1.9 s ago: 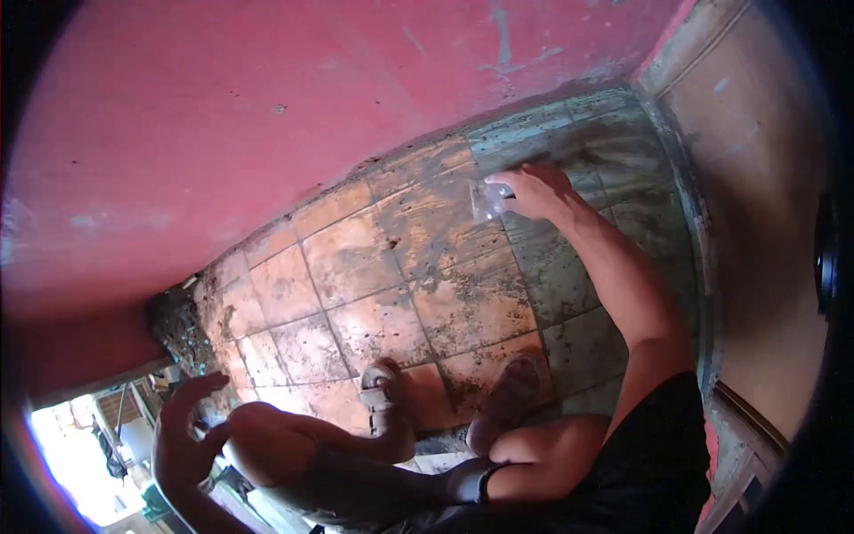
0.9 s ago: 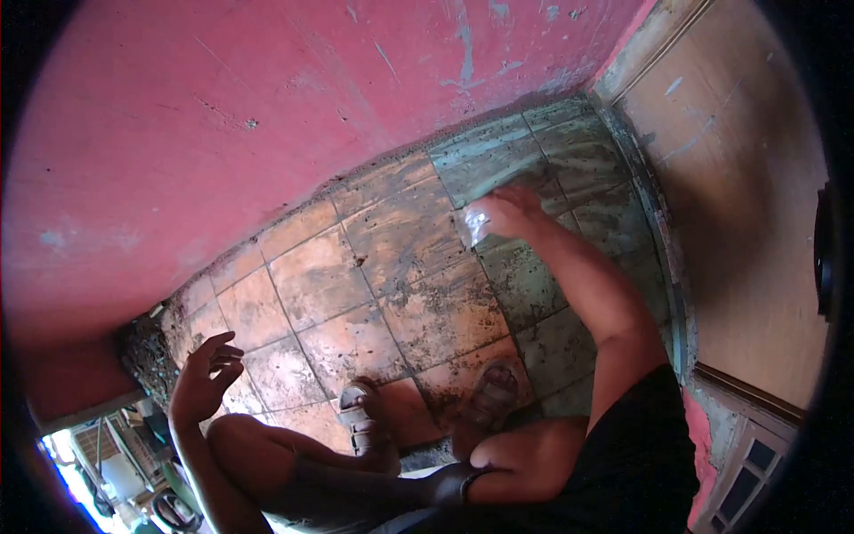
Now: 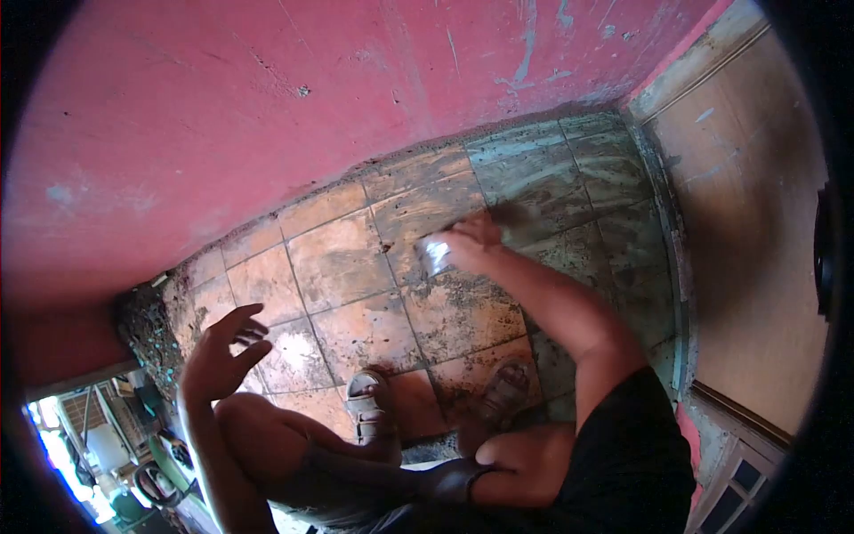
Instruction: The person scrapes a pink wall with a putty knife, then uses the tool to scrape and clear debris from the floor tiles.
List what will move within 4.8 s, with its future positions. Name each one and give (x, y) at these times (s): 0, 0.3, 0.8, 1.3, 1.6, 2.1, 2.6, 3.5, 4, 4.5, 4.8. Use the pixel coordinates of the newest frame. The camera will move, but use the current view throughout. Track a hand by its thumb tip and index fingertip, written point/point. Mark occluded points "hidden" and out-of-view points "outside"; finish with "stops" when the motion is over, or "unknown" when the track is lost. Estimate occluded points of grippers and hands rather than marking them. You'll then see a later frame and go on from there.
metal putty knife: (439, 252) (503, 222) (468, 236) (467, 266) (453, 280) (455, 282) (524, 295) (443, 292) (415, 284) (380, 286) (469, 231)
left hand: (268, 348)/(260, 309) (254, 359)/(245, 324) (267, 365)/(260, 323) (262, 377)/(255, 331) (273, 380)/(264, 332) (269, 381)/(260, 334) (271, 369)/(268, 326) (286, 384)/(279, 334) (275, 394)/(268, 343) (291, 388)/(286, 338) (254, 403)/(242, 358)
right hand: (445, 256)/(442, 237) (506, 225)/(500, 207) (470, 247)/(460, 225) (471, 279)/(465, 250) (459, 279)/(456, 264) (456, 284)/(455, 274) (528, 309)/(523, 283) (450, 303)/(444, 280) (414, 297)/(407, 271) (388, 292)/(377, 272) (469, 244)/(467, 217)

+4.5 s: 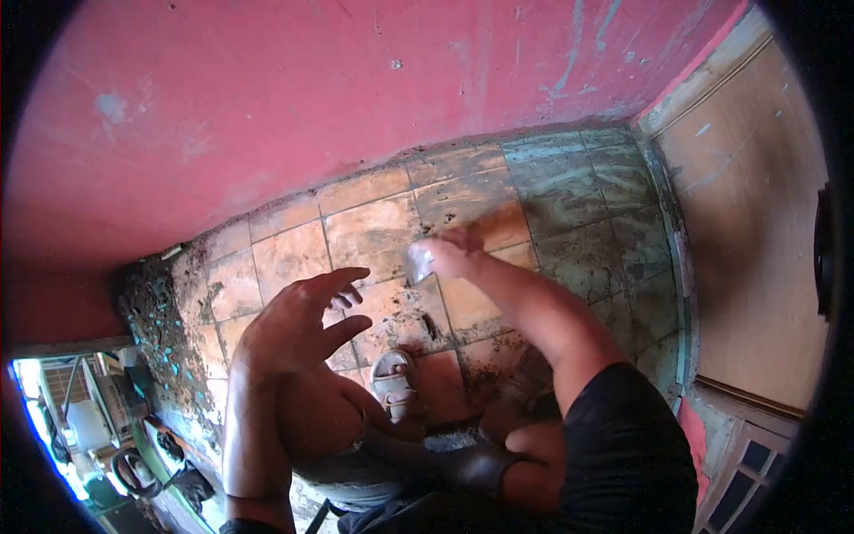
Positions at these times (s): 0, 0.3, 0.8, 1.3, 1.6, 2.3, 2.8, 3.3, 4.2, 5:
metal putty knife: (422, 262) (507, 216) (485, 212) (400, 240) (534, 193) (424, 207) (444, 192) (529, 170) (511, 145) (398, 186)
left hand: (363, 326)/(364, 273) (312, 347)/(304, 297) (305, 352)/(297, 301) (347, 368)/(350, 310) (375, 359)/(388, 303) (456, 330)/(467, 275) (466, 336)/(462, 280) (424, 315)/(431, 274) (417, 325)/(421, 280) (435, 311)/(442, 281)
right hand: (431, 267)/(419, 248) (508, 226)/(505, 203) (489, 221)/(485, 197) (407, 243)/(399, 234) (537, 205)/(535, 175) (434, 213)/(426, 191) (444, 205)/(439, 182) (535, 180)/(530, 156) (504, 159)/(501, 138) (406, 195)/(399, 176)

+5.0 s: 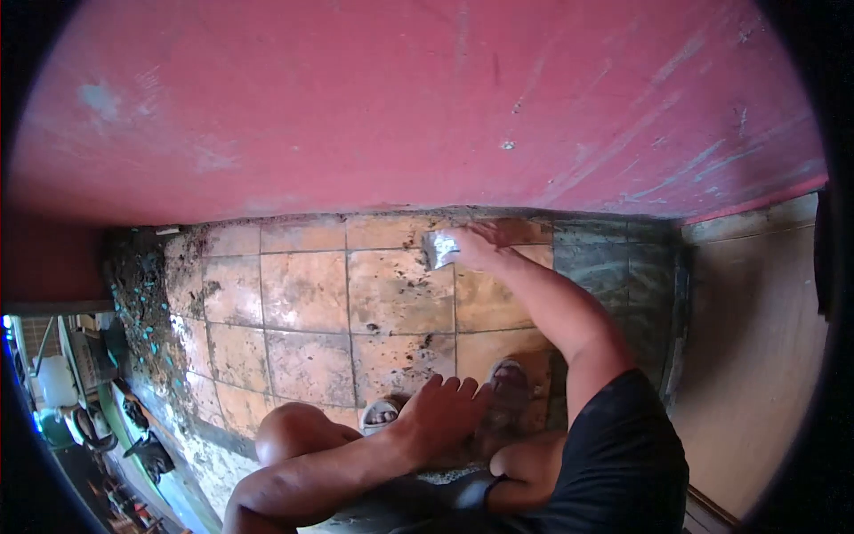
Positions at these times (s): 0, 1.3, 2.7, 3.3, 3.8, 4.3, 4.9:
metal putty knife: (443, 247) (521, 240) (384, 269) (317, 278) (378, 288) (331, 281) (477, 367)
left hand: (470, 417)/(481, 389) (470, 435)/(483, 398) (460, 448)/(466, 424) (408, 467)/(414, 415) (422, 518)/(438, 476) (421, 516)/(426, 471) outside/(437, 497)
right hand: (450, 260)/(446, 234) (518, 252)/(528, 224) (403, 279)/(383, 250) (345, 306)/(327, 279) (398, 300)/(393, 272) (347, 284)/(343, 269) (484, 372)/(467, 354)

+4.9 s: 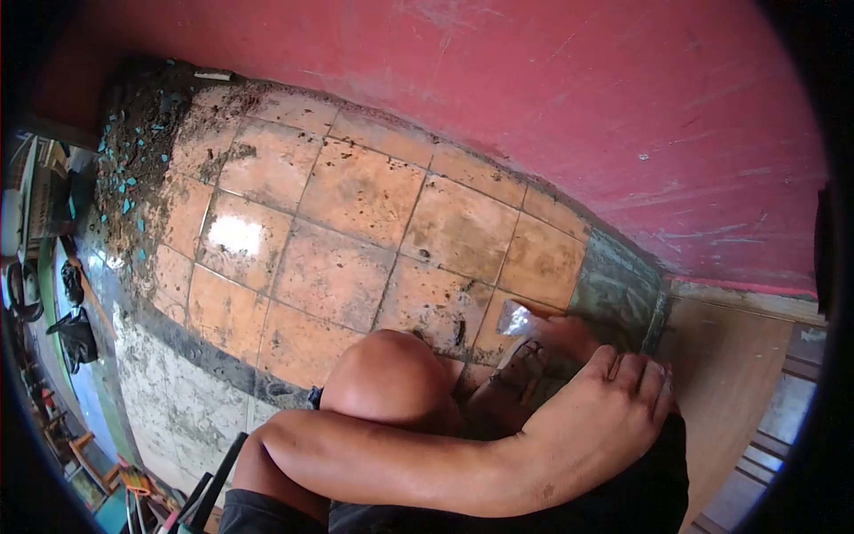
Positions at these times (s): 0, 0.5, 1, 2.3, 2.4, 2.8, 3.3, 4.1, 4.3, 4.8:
metal putty knife: (520, 320) (338, 199) (473, 340) (397, 160) (377, 146) (464, 207) (576, 267) (624, 394) (621, 383) (604, 378)
left hand: (634, 413)/(649, 366) (622, 419)/(639, 369) (621, 431)/(632, 389) (534, 375)/(526, 364) (521, 387)/(515, 371) (518, 401)/(510, 394) (548, 441)/(549, 429) (641, 415)/(672, 376) (628, 411)/(656, 358) (437, 376)/(420, 322)
right hand: (526, 327)/(514, 307) (361, 226)/(353, 199) (485, 348)/(475, 327) (416, 161)/(413, 151) (403, 160)/(394, 144) (468, 220)/(469, 206) (592, 288)/(589, 277) (623, 397)/(631, 386) (620, 389)/(622, 378) (604, 388)/(606, 375)

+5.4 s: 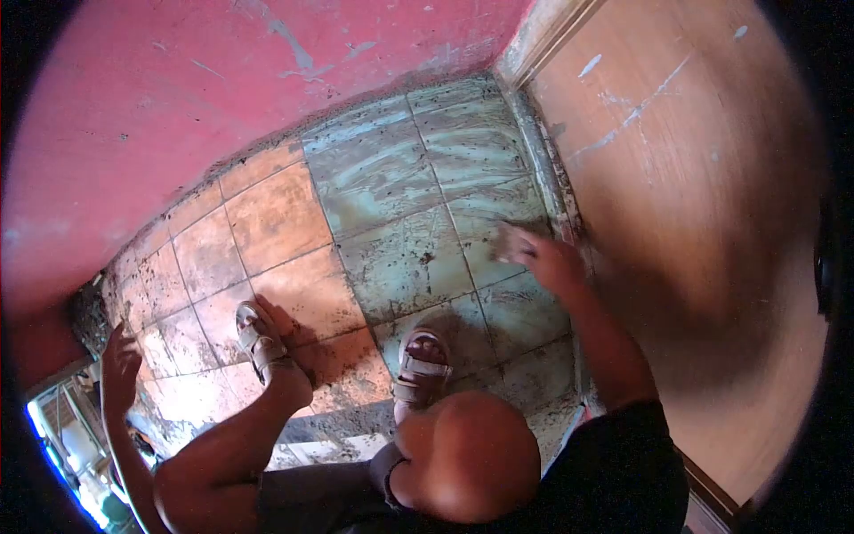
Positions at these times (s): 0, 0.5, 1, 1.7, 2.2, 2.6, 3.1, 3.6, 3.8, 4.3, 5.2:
metal putty knife: (514, 244) (529, 237) (544, 278) (534, 239) (536, 240) (513, 151) (473, 135) (451, 224) (419, 134) (421, 260) (444, 171)
left hand: (138, 356)/(120, 323) (178, 336)/(171, 298) (171, 346)/(163, 312) (167, 338)/(160, 303) (151, 343)/(144, 318) (147, 339)/(139, 308) (158, 335)/(153, 301) (164, 343)/(156, 313) (160, 331)/(152, 293) (172, 326)/(167, 289) (160, 331)/(152, 295)
right hand: (514, 261)/(516, 229) (533, 246)/(535, 218) (540, 296)/(550, 269) (531, 255)/(543, 235) (536, 253)/(545, 232) (516, 168)/(527, 148) (474, 152)/(484, 138) (451, 246)/(461, 221) (426, 152)/(432, 128) (423, 284)/(431, 256) (447, 192)/(457, 169)

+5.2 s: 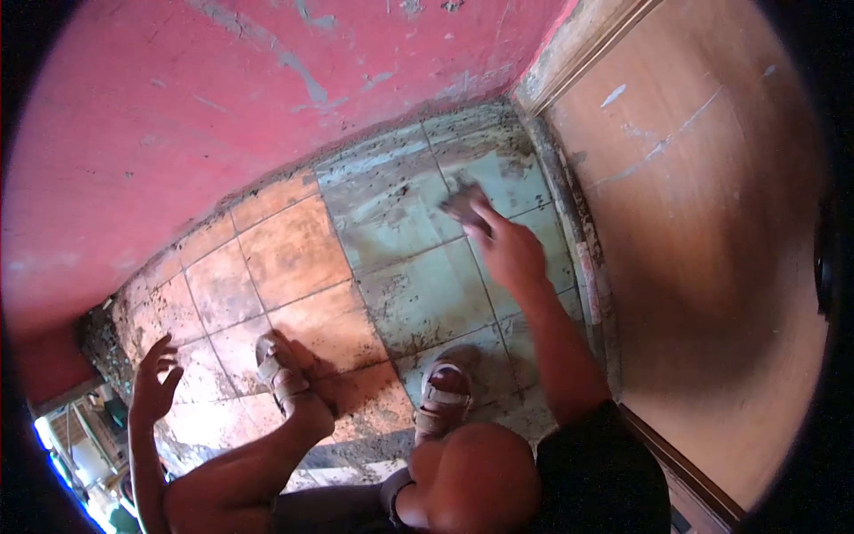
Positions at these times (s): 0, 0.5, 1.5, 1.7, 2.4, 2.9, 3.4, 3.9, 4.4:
metal putty knife: (467, 208) (520, 156) (507, 128) (516, 118) (483, 108) (390, 145) (480, 144) (469, 136) (404, 146)
left hand: (179, 372)/(168, 336) (181, 373)/(171, 336) (170, 376)/(157, 344) (188, 393)/(173, 358) (245, 399)/(233, 367) (247, 398)/(235, 364) (243, 405)/(231, 374) (238, 408)/(226, 378) (238, 400)/(225, 369)
right hand: (471, 231)/(480, 205) (524, 168)/(532, 155) (530, 140)/(519, 117) (527, 105)/(531, 106) (493, 95)/(492, 92) (409, 124)/(411, 122) (496, 146)/(488, 132) (484, 135)/(476, 116) (412, 148)/(406, 132)

